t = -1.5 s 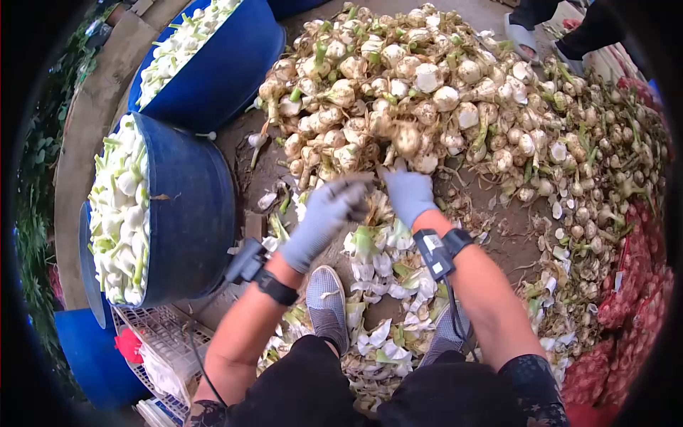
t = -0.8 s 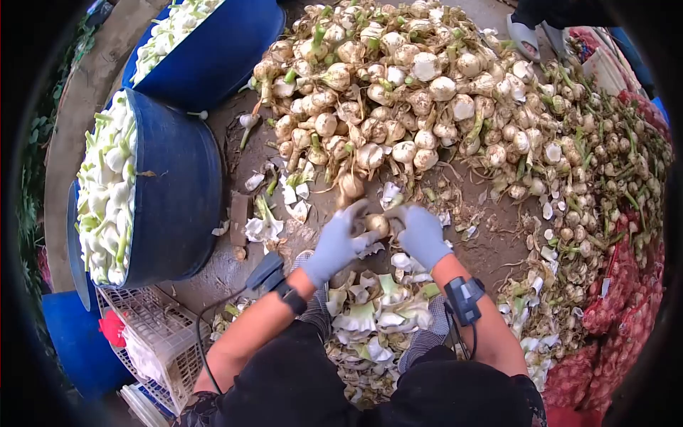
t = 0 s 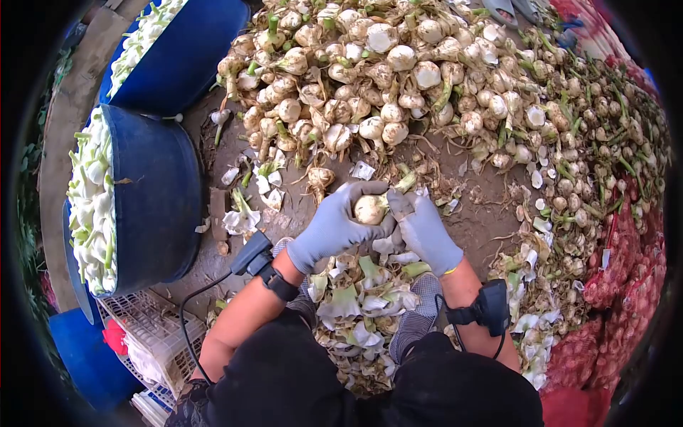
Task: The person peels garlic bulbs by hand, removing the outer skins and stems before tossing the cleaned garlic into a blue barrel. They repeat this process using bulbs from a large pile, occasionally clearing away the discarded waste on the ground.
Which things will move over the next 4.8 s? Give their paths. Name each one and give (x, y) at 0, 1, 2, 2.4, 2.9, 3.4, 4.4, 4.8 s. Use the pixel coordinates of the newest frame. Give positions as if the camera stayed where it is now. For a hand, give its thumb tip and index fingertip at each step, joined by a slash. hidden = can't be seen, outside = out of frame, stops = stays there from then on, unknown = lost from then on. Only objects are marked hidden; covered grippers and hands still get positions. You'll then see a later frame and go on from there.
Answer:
garlic bulb with short green stem: (369, 209) (334, 207) hidden hidden hidden hidden hidden hidden
garlic bulb with thick stem: (320, 179) (320, 179) (331, 201) (336, 211) (348, 204) (359, 211) (360, 204) (353, 219)
left hand: (384, 230)/(381, 189) (329, 213)/(337, 192) (257, 144)/(265, 132) (339, 231)/(336, 187) (351, 226)/(355, 186) (349, 212)/(362, 186) (337, 184)/(378, 196) (346, 186)/(343, 174)
right hand: (389, 196)/(387, 213) (354, 233)/(346, 223) (325, 186)/(318, 185) (340, 198)/(363, 214) (367, 207)/(364, 209) (378, 211)/(370, 227) (385, 220)/(399, 217) (373, 234)/(365, 229)

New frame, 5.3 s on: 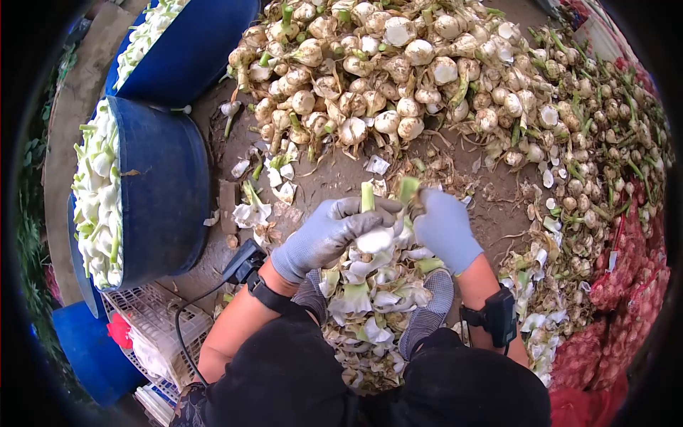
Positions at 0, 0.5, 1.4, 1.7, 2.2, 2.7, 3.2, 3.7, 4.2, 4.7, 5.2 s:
garlic bulb with thick stem: (374, 237) (343, 193) (334, 197) (319, 176) (203, 87) (254, 186) hidden hidden hidden hidden hidden
garlic bulb with pale stem: (352, 131) (352, 131) (352, 131) (352, 131) (352, 131) (352, 131) (352, 131) (356, 184) (381, 193) (442, 187) (426, 186)
left hand: (381, 216)/(392, 215) (356, 207)/(348, 182) (308, 182)/(318, 175) (297, 173)/(312, 172) (174, 99)/(191, 88) (225, 172)/(242, 161) (287, 139)/(273, 108) (378, 218)/(362, 162) (418, 226)/(416, 173) (512, 229)/(492, 174) (473, 203)/(467, 167)
right hand: (419, 217)/(418, 211) (390, 233)/(372, 208) (389, 212)/(389, 210) (345, 197)/(354, 185) (355, 164)/(347, 154) (359, 156)/(346, 151) (349, 120)/(340, 100) (377, 173)/(374, 177) (433, 211)/(432, 211) (489, 220)/(476, 210) (458, 228)/(455, 211)

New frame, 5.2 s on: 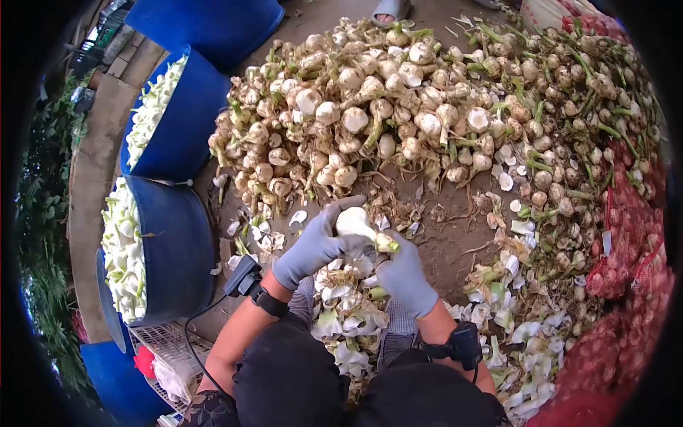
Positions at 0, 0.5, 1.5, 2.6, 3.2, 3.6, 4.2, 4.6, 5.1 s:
garlic bulb with pale stem: (353, 223) (325, 235) (123, 175) hidden hidden hidden hidden hidden hidden
garlic bulb with green stem: hidden hidden (299, 234) (281, 232) (289, 234) (279, 248) (107, 154) hidden hidden
garlic bulb with long pointed stem: hidden hidden (302, 165) (302, 165) (302, 165) (302, 165) (293, 195) (288, 218) (301, 233)
left hand: (359, 232)/(360, 202) (313, 249)/(323, 210) (135, 185)/(147, 160) (273, 246)/(282, 216) (268, 225)/(281, 212) (263, 233)/(279, 225) (151, 160)/(166, 143) (287, 228)/(281, 198) (301, 245)/(301, 217)
right hand: (372, 253)/(368, 240) (339, 232)/(334, 211) (320, 270)/(317, 257) (295, 223)/(298, 231) (306, 237)/(301, 233) (334, 237)/(334, 230) (302, 202)/(289, 189) (289, 196)/(291, 192) (304, 222)/(312, 240)

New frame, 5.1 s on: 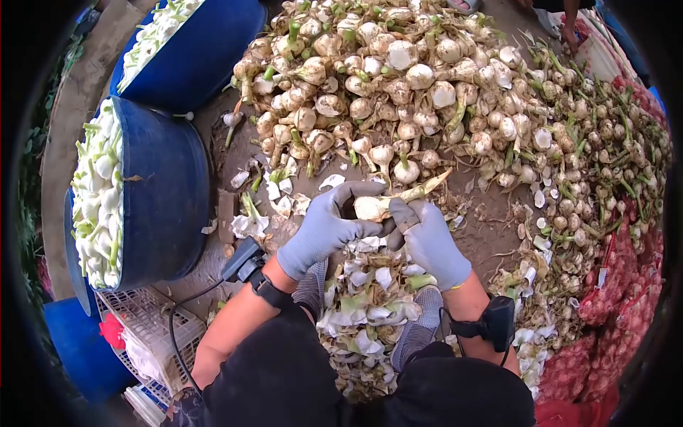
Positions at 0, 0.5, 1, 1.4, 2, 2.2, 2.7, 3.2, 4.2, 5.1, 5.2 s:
garlic bulb with long pointed stem: (370, 209) (366, 208) (367, 215) (300, 144) hidden hidden hidden hidden hidden hidden hidden
garlic bulb with long green stem: (406, 171) hidden hidden hidden (386, 182) (384, 207) (391, 215) (384, 208) (393, 234) (353, 176) (359, 178)
left hand: (378, 227)/(379, 191) (379, 210)/(387, 186) (385, 221)/(383, 214) (303, 139)/(302, 113) (377, 204)/(373, 167) (387, 225)/(389, 187) (397, 234)/(403, 195) (379, 196)/(395, 193) (384, 230)/(389, 216) (332, 166)/(353, 171) (340, 169)/(360, 174)
right hand: (393, 199)/(388, 222) (379, 222)/(383, 207) (395, 241)/(396, 238) (377, 295)/(379, 291) (399, 177)/(399, 178) (400, 195)/(392, 208) (410, 212)/(401, 220) (403, 214)/(401, 212) (439, 203)/(443, 193) (386, 234)/(394, 225) (375, 222)/(387, 206)

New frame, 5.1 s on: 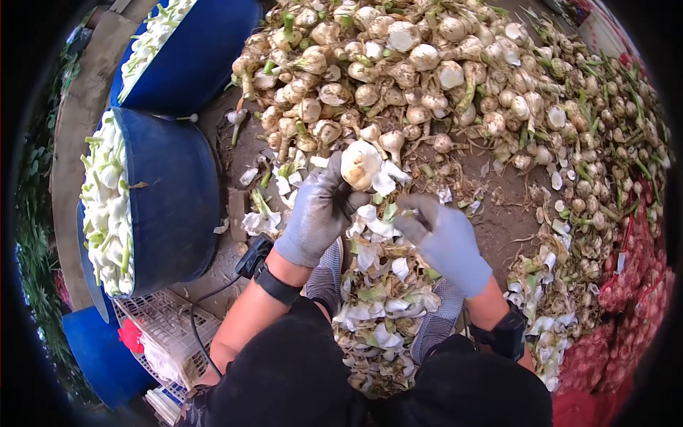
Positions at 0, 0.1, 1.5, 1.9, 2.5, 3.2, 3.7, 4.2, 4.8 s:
garlic bulb with long green stem: (361, 165) (367, 167) (152, 78) hidden hidden hidden hidden hidden hidden
garlic bulb with tapered stem: (392, 141) (392, 141) (392, 141) (394, 164) (413, 209) (404, 200) (393, 210) (238, 79) hidden
small garlic bulb: hidden hidden hidden hidden (425, 152) (425, 152) (425, 152) (425, 152) (396, 182)
left hand: (337, 156)/(361, 160) (346, 158)/(368, 162) (148, 129)/(175, 95) (374, 181)/(364, 148) (412, 211)/(419, 185) (412, 204)/(412, 189) (409, 207)/(407, 199) (220, 83)/(246, 64) (406, 194)/(401, 157)
right hand: (399, 224)/(408, 214) (387, 212)/(399, 195) (392, 197)/(393, 196) (393, 168)/(396, 156) (432, 194)/(424, 208) (420, 210)/(413, 209) (420, 220)/(421, 210) (408, 275)/(416, 267) (404, 169)/(398, 160)

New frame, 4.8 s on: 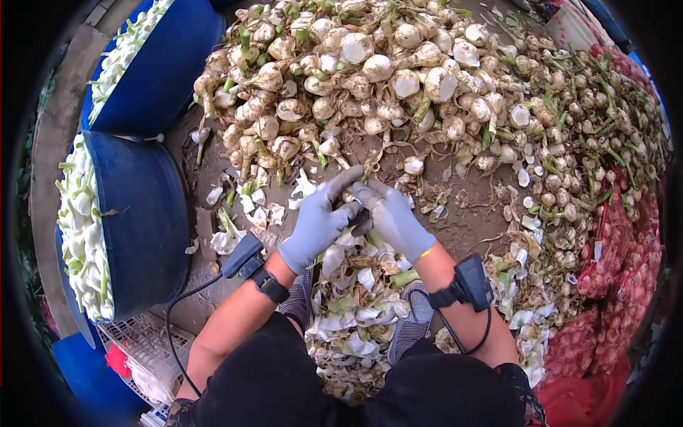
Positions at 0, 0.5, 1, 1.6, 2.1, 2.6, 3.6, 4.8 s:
small garlic bulb: (351, 196) (358, 203) (357, 206) (358, 215) (356, 198) (358, 213) (356, 215) (210, 161)
left hand: (363, 207)/(356, 170) (368, 217)/(365, 187) (361, 220)/(364, 191) (366, 229)/(365, 199) (336, 184)/(363, 175) (367, 235)/(370, 194) (364, 227)/(360, 194) (391, 258)/(393, 240)
right hand: (359, 183)/(354, 174) (376, 199)/(369, 207) (378, 201)/(374, 212) (379, 212)/(376, 209) (391, 207)/(393, 202) (374, 214)/(370, 202) (390, 198)/(392, 183) (372, 232)/(364, 205)

